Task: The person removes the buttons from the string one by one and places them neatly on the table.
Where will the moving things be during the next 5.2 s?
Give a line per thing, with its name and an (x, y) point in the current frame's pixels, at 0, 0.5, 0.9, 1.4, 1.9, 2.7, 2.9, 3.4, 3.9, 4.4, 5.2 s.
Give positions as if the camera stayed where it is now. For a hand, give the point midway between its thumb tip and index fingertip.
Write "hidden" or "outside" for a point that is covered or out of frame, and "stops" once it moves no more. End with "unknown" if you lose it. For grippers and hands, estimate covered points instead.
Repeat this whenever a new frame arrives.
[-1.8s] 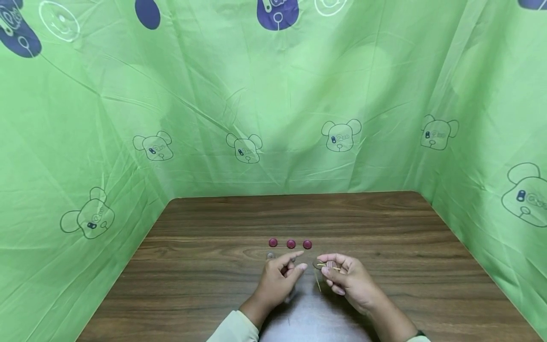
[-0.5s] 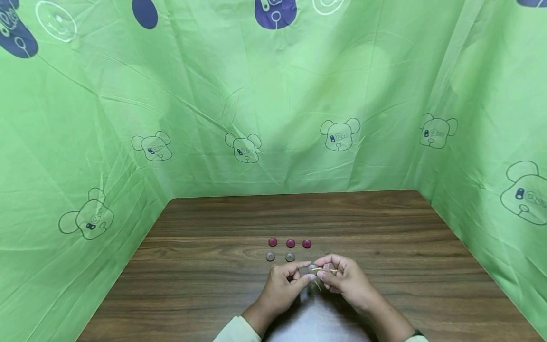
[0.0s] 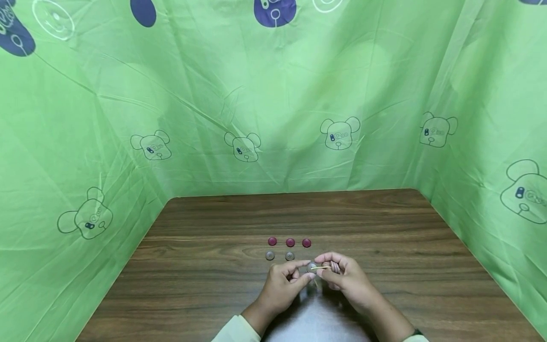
yellow string: (321, 268) (322, 268) (323, 268) (324, 267) (323, 265) (326, 260) (325, 260) (327, 257) stops
gray button: (312, 267) (311, 266) (311, 267) (310, 266) (307, 265) (306, 262) (306, 262) (300, 258) (292, 252) (294, 252) (301, 255)
left hand: (313, 273) (312, 272) (312, 272) (311, 272) (309, 269) (307, 267) (306, 266) (301, 261) (292, 255) (293, 255) (301, 257)
right hand: (316, 271) (317, 273) (318, 273) (318, 272) (321, 269) (326, 264) (327, 264) (330, 262) stops

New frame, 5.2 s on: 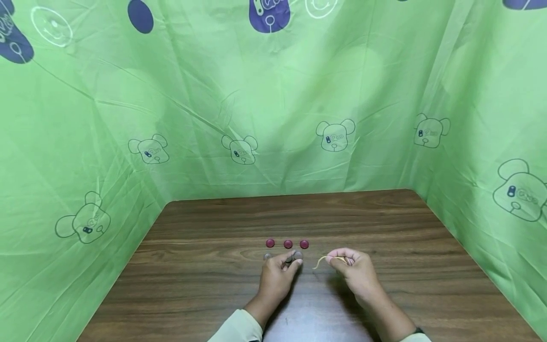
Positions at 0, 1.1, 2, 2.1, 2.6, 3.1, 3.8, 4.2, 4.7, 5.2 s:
yellow string: (327, 256) (327, 257) (327, 256) (327, 256) (328, 257) (330, 263) (326, 262) stops
light pink button: hidden hidden hidden hidden hidden hidden hidden (328, 258) (323, 260) (317, 266)
left hand: (298, 258) (306, 260) (307, 261) (307, 261) (306, 260) (298, 259) (300, 269) (302, 269) (303, 269) (306, 271)
right hand: (327, 261) (326, 262) (326, 262) (326, 262) (326, 262) (328, 262) (325, 261) (324, 259) (323, 262) (318, 267)

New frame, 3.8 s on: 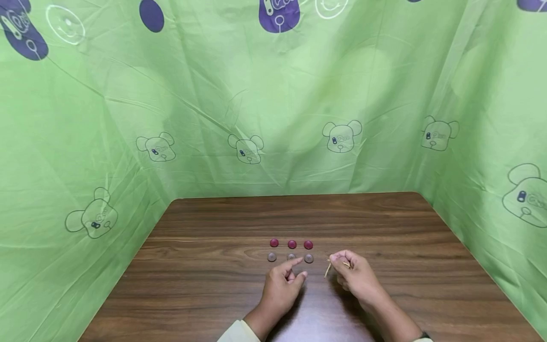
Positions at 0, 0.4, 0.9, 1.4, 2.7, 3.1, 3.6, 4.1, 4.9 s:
light pink button: hidden (333, 259) (328, 261) (322, 266) (313, 273) (312, 272) (312, 272) (312, 273) (304, 272)
left hand: (305, 269) (307, 270) (308, 270) (311, 271) (315, 277) (314, 276) (314, 276) (313, 277) (305, 275)
right hand: (330, 262) (329, 260) (328, 263) (323, 268) (316, 276) (317, 276) (317, 278) (320, 279) (321, 275)

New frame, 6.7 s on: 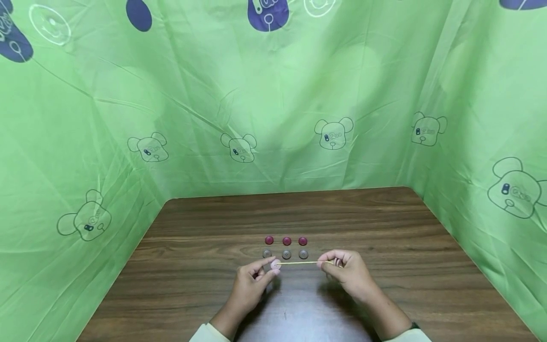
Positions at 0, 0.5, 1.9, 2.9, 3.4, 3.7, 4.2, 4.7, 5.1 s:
yellow string: (308, 262) (321, 259) (318, 261) (320, 259) (322, 256) (320, 262) (324, 261) (329, 268) (326, 268)
light pink button: (275, 264) (271, 264) (267, 270) stops
light pink button: hidden hidden hidden hidden (335, 254) (331, 255) (330, 256) (316, 262) (316, 263)
left hand: (276, 269) (271, 267) (267, 273) (266, 273) (266, 273) (265, 271) stops
right hand: (318, 268) (320, 265) (319, 265) (320, 264) (325, 257) (323, 256) (319, 260) (313, 266) (311, 268)

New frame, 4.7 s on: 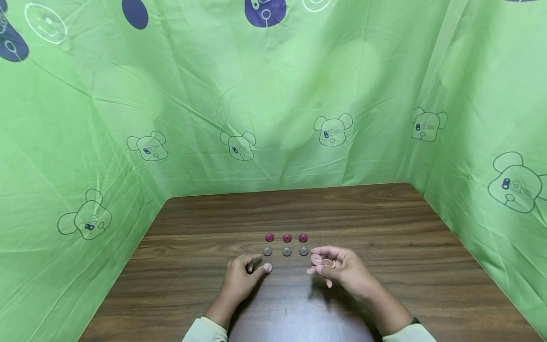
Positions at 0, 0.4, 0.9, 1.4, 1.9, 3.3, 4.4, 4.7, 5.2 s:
yellow string: (329, 265) (326, 264) (323, 264) (321, 266) (321, 268) (318, 276) (315, 273) (314, 271) (316, 264)
light pink button: (316, 259) (316, 260) (316, 262) (313, 265) (312, 267) (306, 278) (301, 273) (299, 271) (294, 267)
left hand: (264, 264) (265, 265) (264, 263) (272, 263) (288, 272) (305, 282) (301, 278) (298, 276) (293, 271)
right hand: (313, 263) (311, 265) (312, 267) (312, 271) (311, 276) (307, 287) (305, 279) (306, 278) (313, 270)

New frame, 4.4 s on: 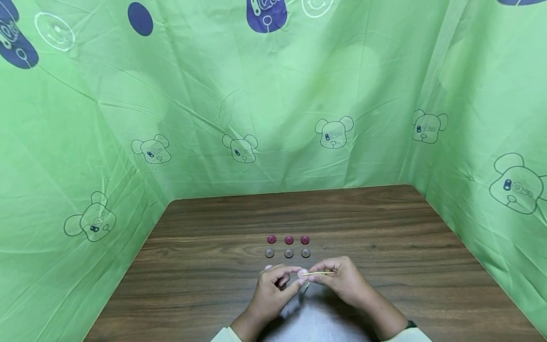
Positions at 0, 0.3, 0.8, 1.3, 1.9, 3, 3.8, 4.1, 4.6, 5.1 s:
yellow string: (317, 274) (316, 272) (318, 265) (319, 259) (323, 254) (334, 252) stops
light pink button: (303, 275) (301, 272) (295, 268) (291, 265) (288, 262) (285, 261) (285, 263) (284, 263) (286, 265) (287, 268)
left hand: (302, 280) (300, 277) (295, 272) (291, 269) (287, 267) (284, 265) (283, 267) (284, 267) (286, 267) (288, 269)
right hand: (307, 280) (308, 279) (315, 271) (321, 265) (331, 256) (337, 251) stops

